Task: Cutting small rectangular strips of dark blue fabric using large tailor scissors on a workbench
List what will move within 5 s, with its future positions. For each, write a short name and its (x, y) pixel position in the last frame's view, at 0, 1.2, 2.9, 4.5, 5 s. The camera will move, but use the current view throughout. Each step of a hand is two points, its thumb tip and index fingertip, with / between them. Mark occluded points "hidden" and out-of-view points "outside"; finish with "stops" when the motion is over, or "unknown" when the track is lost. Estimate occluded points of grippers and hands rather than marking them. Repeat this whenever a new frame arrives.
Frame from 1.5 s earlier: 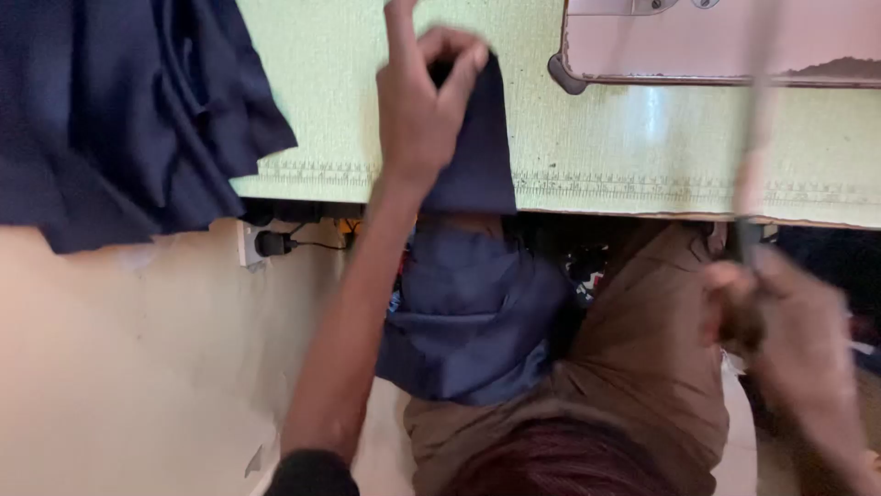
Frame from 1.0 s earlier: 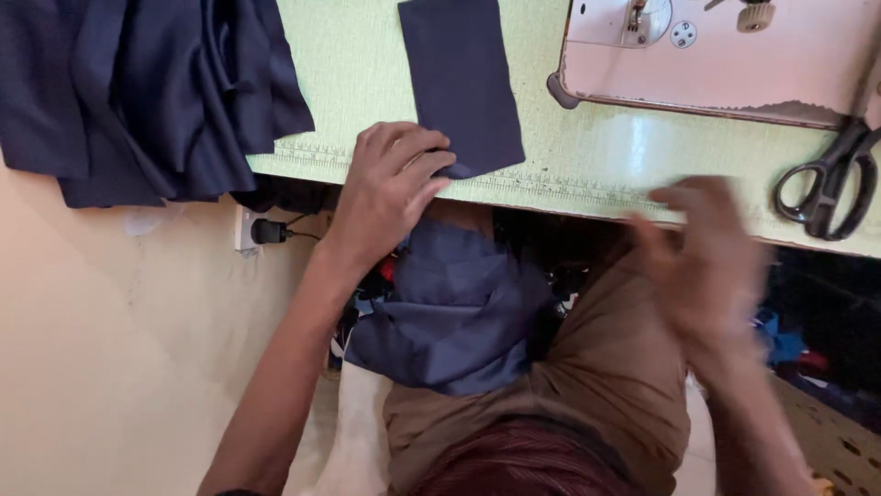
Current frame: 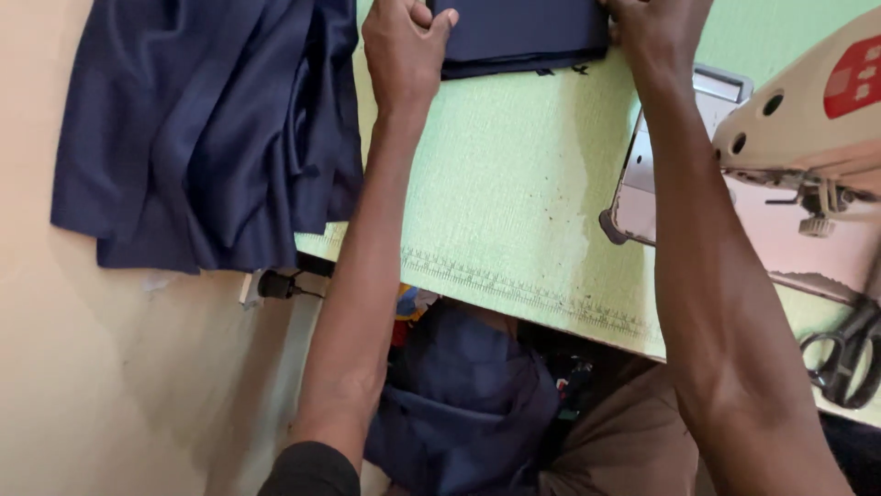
dark blue fabric strip: hidden (482, 449) (542, 347) (522, 224) (525, 236)
left hand: (450, 13)/(420, 28) (443, 447)/(436, 446) (565, 210)/(543, 160) unknown
right hand: (612, 1)/outside (521, 446)/(530, 432) (583, 470)/(576, 471) (546, 317)/(569, 277) (505, 351)/(535, 307)

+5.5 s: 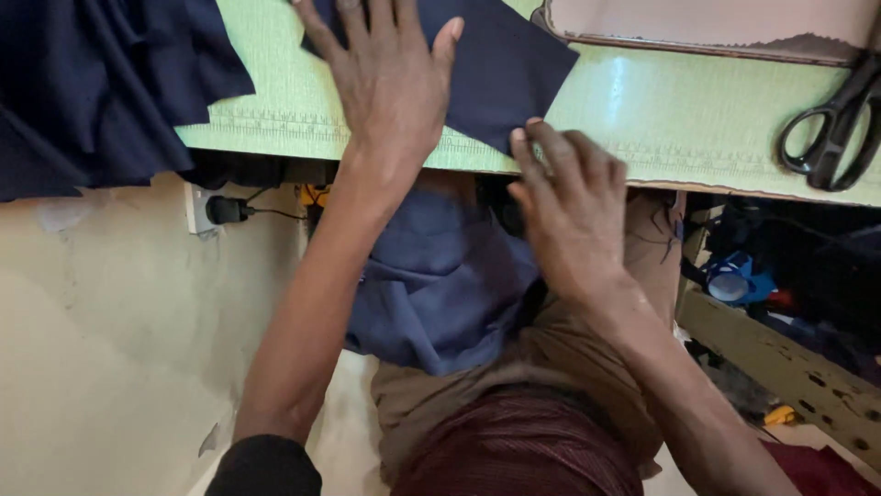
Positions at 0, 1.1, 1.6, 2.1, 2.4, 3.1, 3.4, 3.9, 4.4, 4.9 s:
large tailor scissors: (843, 117) (843, 117) (843, 117) (843, 117) (843, 117) (844, 119) (595, 304) (531, 258) (530, 239) (513, 194)
dark blue fabric strip: (482, 69) (444, 91) (447, 94) (447, 88) (455, 89) (555, 97) (544, 103) (537, 96) (536, 77) (522, 73)
left hand: (459, 15)/outside (324, 87)/(346, 79) (311, 93)/(336, 81) (345, 118)/(339, 104) (352, 109)/(347, 112) (494, 149)/(487, 155) (490, 143)/(483, 153) (479, 134)/(469, 138) (474, 135)/(465, 136) (460, 127)/(460, 134)
right hand: (529, 181)/(522, 132) (597, 110)/(552, 121) (585, 110)/(551, 119) (601, 111)/(550, 124) (598, 108)/(556, 127) (822, 150)/(832, 159) (588, 370)/(574, 373) (518, 332)/(524, 335) (519, 318)/(523, 331) (501, 265)/(504, 290)

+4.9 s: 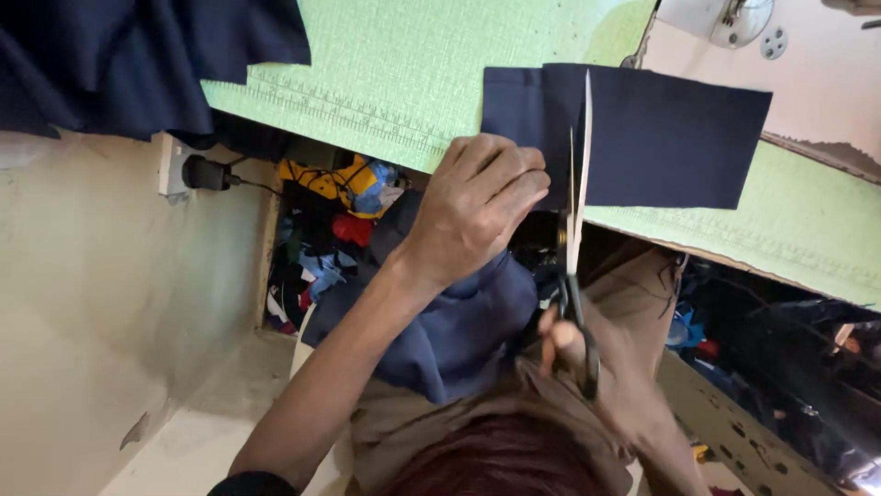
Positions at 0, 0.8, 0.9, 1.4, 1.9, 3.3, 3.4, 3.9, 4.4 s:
large tailor scissors: (573, 248) (694, 371) (688, 378) (598, 349) (586, 278) (600, 268) (590, 259) (572, 260) (563, 246)
dark blue fabric strip: (626, 138) (659, 165) (619, 146) (518, 89) (511, 102) (505, 106) (505, 104) (493, 120) (490, 123)
left hand: (541, 173)/(542, 181) (629, 180)/(694, 106) (594, 187)/(619, 86) (561, 98)/(541, 7) (562, 135)/(538, 50) (544, 108)/(514, 14) (544, 118)/(514, 25) (535, 135)/(518, 52) (532, 164)/(521, 79)
right hand: (551, 319)/(537, 338) (643, 418)/(610, 425) (630, 431)/(608, 441) (607, 410)/(573, 445) (541, 370)/(595, 353) (572, 361)/(605, 373) (559, 352)/(599, 350) (531, 354)/(569, 365) (511, 337)/(568, 339)

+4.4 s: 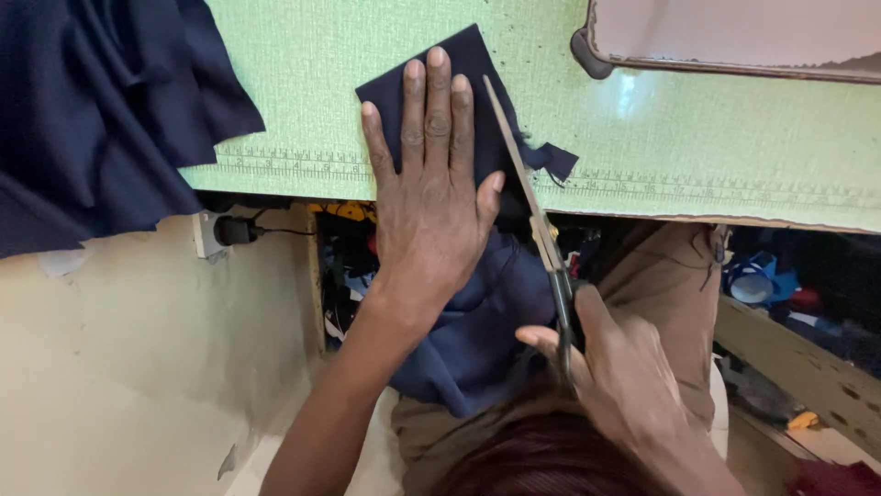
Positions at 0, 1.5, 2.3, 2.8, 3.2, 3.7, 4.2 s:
large tailor scissors: (545, 241) (655, 285) (690, 222) outside outside stops
dark blue fabric strip: (447, 131) (473, 145) (494, 141) (484, 57) (465, 36) outside hidden
left hand: (503, 160)/(462, 82) (470, 43)/(461, 39) (502, 48)/outside (460, 66)/(455, 36) (468, 147)/(465, 141) outside (333, 61)/(346, 75)
right hand: (522, 338)/(585, 329) (608, 347)/(603, 358) (655, 291)/(676, 282) (785, 186)/(841, 165) (490, 174)/(495, 123) unknown

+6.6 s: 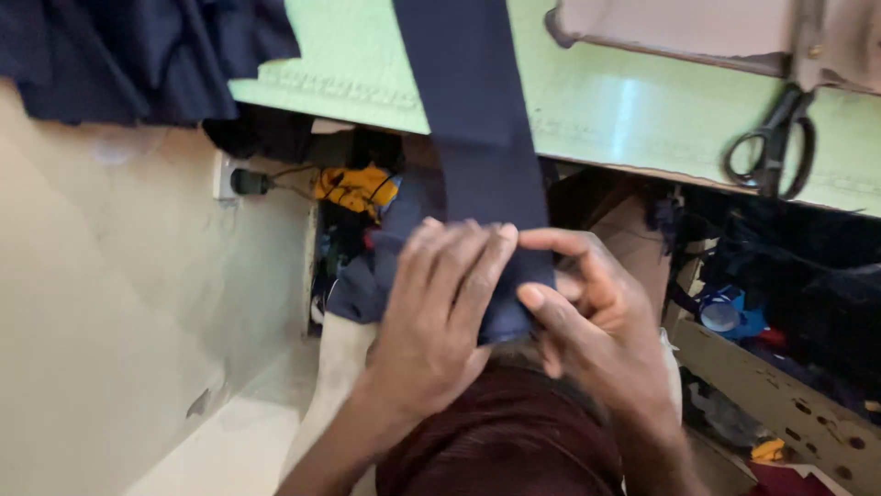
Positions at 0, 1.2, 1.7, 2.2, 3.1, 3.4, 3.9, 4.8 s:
large tailor scissors: (794, 90) (794, 90) (794, 90) (794, 90) (794, 90) (794, 90) (794, 90) (756, 154)
dark blue fabric strip: (475, 145) (477, 39) (475, 43) (483, 30) (503, 64) (483, 69) (479, 79) (543, 84)
right hand: (523, 291)/(518, 244) (511, 121)/(539, 105) (522, 100)/(534, 112) (529, 92)/(547, 86) (610, 116)/(591, 94) (600, 121)/(572, 112) (611, 114)/(567, 109) (727, 120)/(724, 93)

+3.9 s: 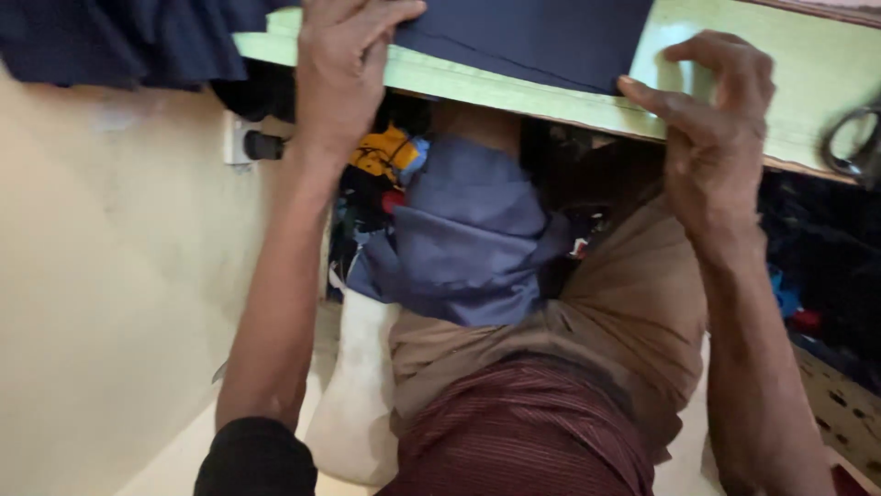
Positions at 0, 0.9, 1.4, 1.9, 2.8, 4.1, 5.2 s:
large tailor scissors: (854, 141) (835, 163) (826, 174) (550, 227) (538, 127) (601, 259) (584, 210)
dark blue fabric strip: (516, 39) (597, 47) (605, 52) (595, 40) (585, 15) outside (503, 8)
left hand: (387, 21)/(416, 1) (526, 82)/(521, 82) (530, 89)/(528, 96) (533, 86)/(526, 86) (532, 82)/(522, 71) outside (549, 52)/outside
right hand: (675, 84)/(622, 78) (815, 90)/(820, 57) (762, 243)/(764, 234) (543, 307)/(537, 314) (532, 220)/(527, 233) (632, 317)/(596, 356) (558, 303)/(610, 305)

